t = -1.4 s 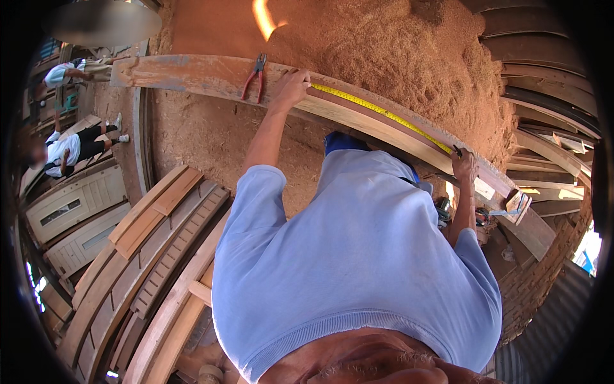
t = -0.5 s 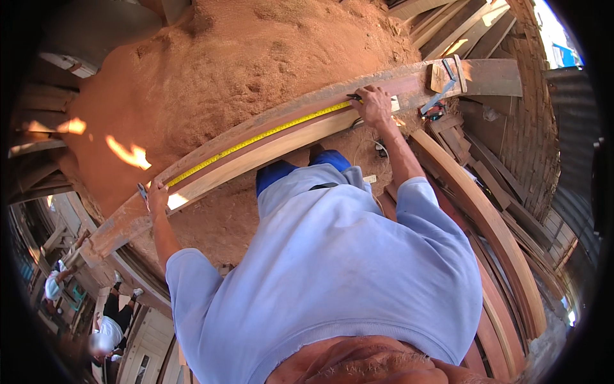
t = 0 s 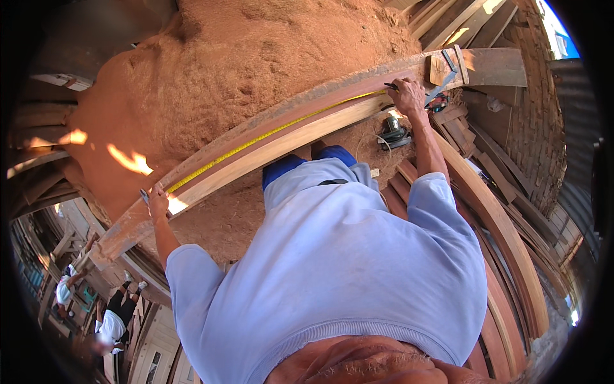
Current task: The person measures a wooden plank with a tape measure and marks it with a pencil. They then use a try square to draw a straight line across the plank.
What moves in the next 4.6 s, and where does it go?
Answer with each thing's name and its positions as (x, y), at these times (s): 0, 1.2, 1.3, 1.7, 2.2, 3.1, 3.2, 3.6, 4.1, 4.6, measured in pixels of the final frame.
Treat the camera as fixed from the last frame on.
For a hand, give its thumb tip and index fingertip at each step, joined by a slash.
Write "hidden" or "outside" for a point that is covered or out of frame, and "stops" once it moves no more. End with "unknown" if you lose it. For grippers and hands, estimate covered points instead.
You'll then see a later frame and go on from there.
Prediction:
yellow tape measure: (273, 132) (277, 132) (268, 137) (264, 139) (254, 140) (246, 144) stops
dark pencil: (390, 85) (388, 85) (384, 82) (392, 79) (382, 81) (366, 89) stops
left hand: (165, 193)/(161, 194) (165, 189)/(163, 183) (161, 195)/(156, 188) (172, 192)/(167, 192) (173, 187)/(168, 187) stops
right hand: (389, 91)/(394, 84) (390, 91)/(396, 83) (387, 90)/(392, 82) (392, 87)/(396, 78) (381, 88)/(387, 82) (363, 99)/(370, 88) stops

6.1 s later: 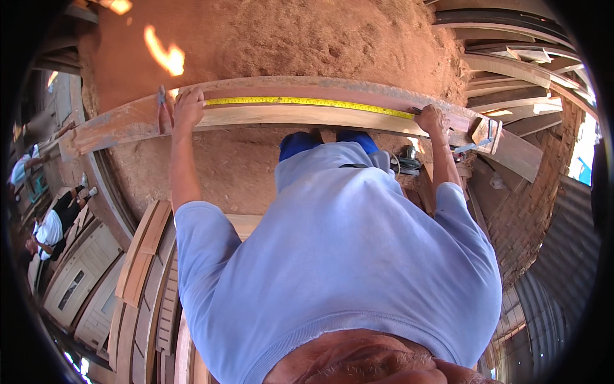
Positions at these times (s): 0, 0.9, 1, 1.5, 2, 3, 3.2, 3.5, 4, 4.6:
yellow tape measure: (309, 102) (308, 98) (308, 98) (319, 97) (315, 97) (351, 103) (355, 104) (352, 102) (360, 104) (348, 101)
dark pencil: (417, 109) (422, 109) (422, 108) (421, 108) (417, 106) (447, 117) (449, 116) stops
left hand: (203, 102)/(199, 100) (207, 104)/(202, 99) (207, 103)/(202, 98) (317, 125)/(308, 94) (317, 119)/(315, 98) (295, 122)/(298, 97) (294, 123)/(297, 98) unknown
right hand: (415, 114)/(427, 114) (419, 114)/(427, 111) (418, 113)/(427, 111) (418, 113)/(428, 110) (411, 107)/(422, 108) (445, 123)/(449, 119) (447, 123)/(452, 119) (448, 121)/(454, 119) (452, 122)/(452, 120) (450, 119)/(455, 115)

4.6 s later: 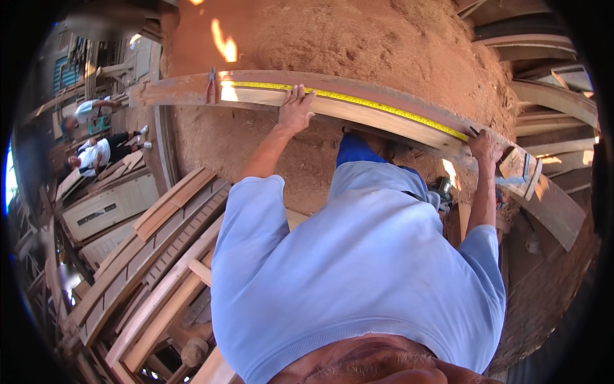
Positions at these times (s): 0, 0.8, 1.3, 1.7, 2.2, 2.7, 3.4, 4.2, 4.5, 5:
yellow tape measure: (355, 100) (379, 109) (380, 108) (373, 107) (363, 102) (356, 99) (297, 82) (315, 90) (295, 88) (296, 89)
dark pencil: (475, 132) (490, 135) (493, 138) (496, 132) (504, 134) (482, 104) (364, 89) (365, 95) (359, 92) (360, 93)
left hand: (310, 113)/(312, 92) (303, 116)/(307, 93) (305, 115)/(308, 92) (306, 117)/(308, 95) (311, 115)/(313, 92) (316, 112)/(317, 90) (334, 105)/(337, 90) (232, 88)/(226, 85) (239, 86)/(236, 81) (238, 86)/(237, 82)
right hand: (471, 136)/(481, 135) (485, 151)/(493, 146) (486, 154)/(495, 152) (487, 147)/(499, 145) (494, 140)/(502, 145) (474, 104)/(482, 111) (360, 94)/(366, 88) (362, 102)/(367, 95) (359, 100)/(362, 93) (358, 100)/(362, 94)

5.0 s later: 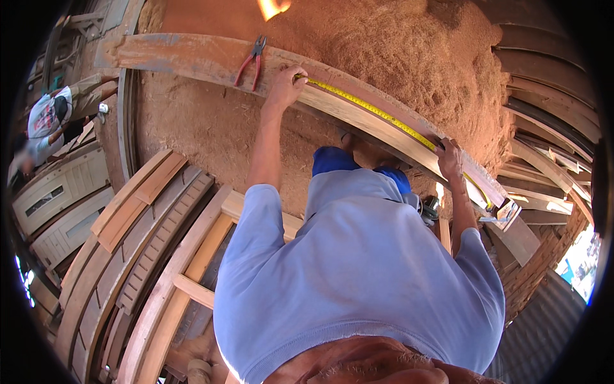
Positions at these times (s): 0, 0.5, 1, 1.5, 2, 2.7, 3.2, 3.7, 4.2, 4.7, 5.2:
dark pencil: (440, 144) (441, 145) (441, 145) (440, 143) (440, 142) (440, 141) (440, 141) (440, 141) (439, 142) (435, 140) (374, 141)
right hand: (437, 150)/(441, 145) (437, 149)/(441, 146) (437, 149)/(442, 146) (438, 149)/(442, 146) (438, 149)/(442, 146) (437, 149)/(442, 146) (436, 149)/(442, 145) (436, 148)/(442, 145) (435, 148)/(441, 146) (432, 147)/(438, 141) (374, 146)/(379, 118)

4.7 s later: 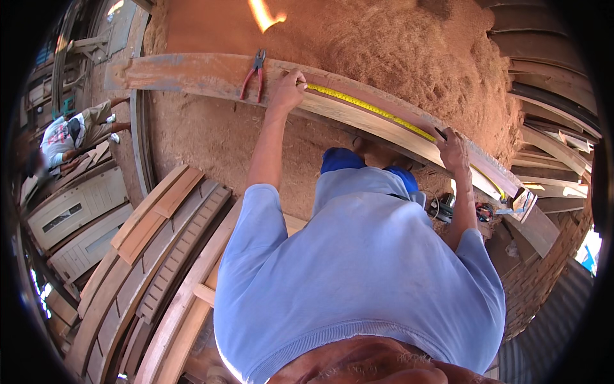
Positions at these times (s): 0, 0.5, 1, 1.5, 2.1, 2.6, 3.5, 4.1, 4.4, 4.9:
dark pencil: (440, 133) (379, 140) stops
right hand: (439, 141)/(444, 135) (380, 145)/(382, 118) stops

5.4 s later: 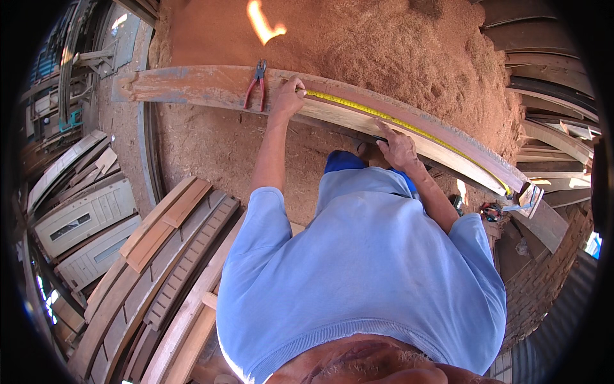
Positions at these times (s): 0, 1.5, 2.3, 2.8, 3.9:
dark pencil: (381, 139) (381, 139) (381, 139) (381, 139) (390, 129)

